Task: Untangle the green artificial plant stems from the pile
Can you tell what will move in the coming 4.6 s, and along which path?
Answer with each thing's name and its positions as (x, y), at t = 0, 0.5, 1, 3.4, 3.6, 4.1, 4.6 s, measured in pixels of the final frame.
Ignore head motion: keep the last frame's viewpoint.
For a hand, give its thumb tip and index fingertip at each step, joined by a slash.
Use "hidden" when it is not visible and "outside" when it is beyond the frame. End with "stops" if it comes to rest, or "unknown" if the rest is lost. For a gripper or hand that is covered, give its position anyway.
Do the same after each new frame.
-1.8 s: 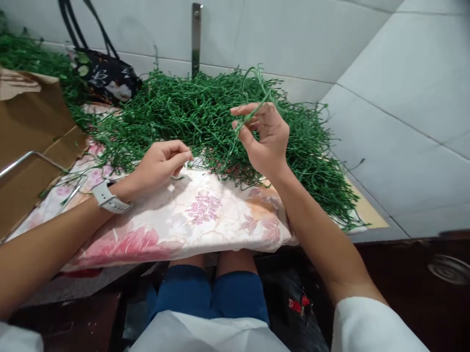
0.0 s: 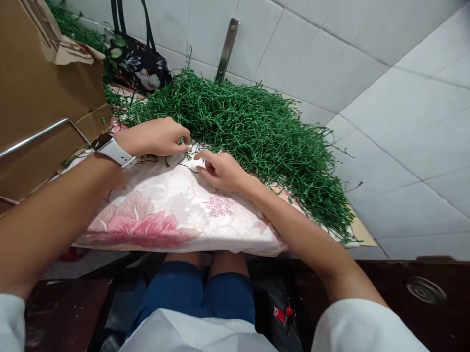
tangled bunch of green artificial stems: hidden (172, 135) (201, 147) (194, 155) (171, 169) (184, 136) (211, 162)
left hand: (186, 149)/(182, 149) (189, 124)/(180, 103) (223, 121)/(215, 117) (217, 155)/(222, 140) (207, 132)/(199, 134) (169, 96)/(167, 99) (193, 153)/(205, 133)
right hand: (199, 169)/(193, 165) (206, 165)/(202, 165) (219, 143)/(216, 151) (216, 171)/(210, 175) (208, 181)/(206, 182) (231, 141)/(224, 145) (228, 142)/(228, 142)

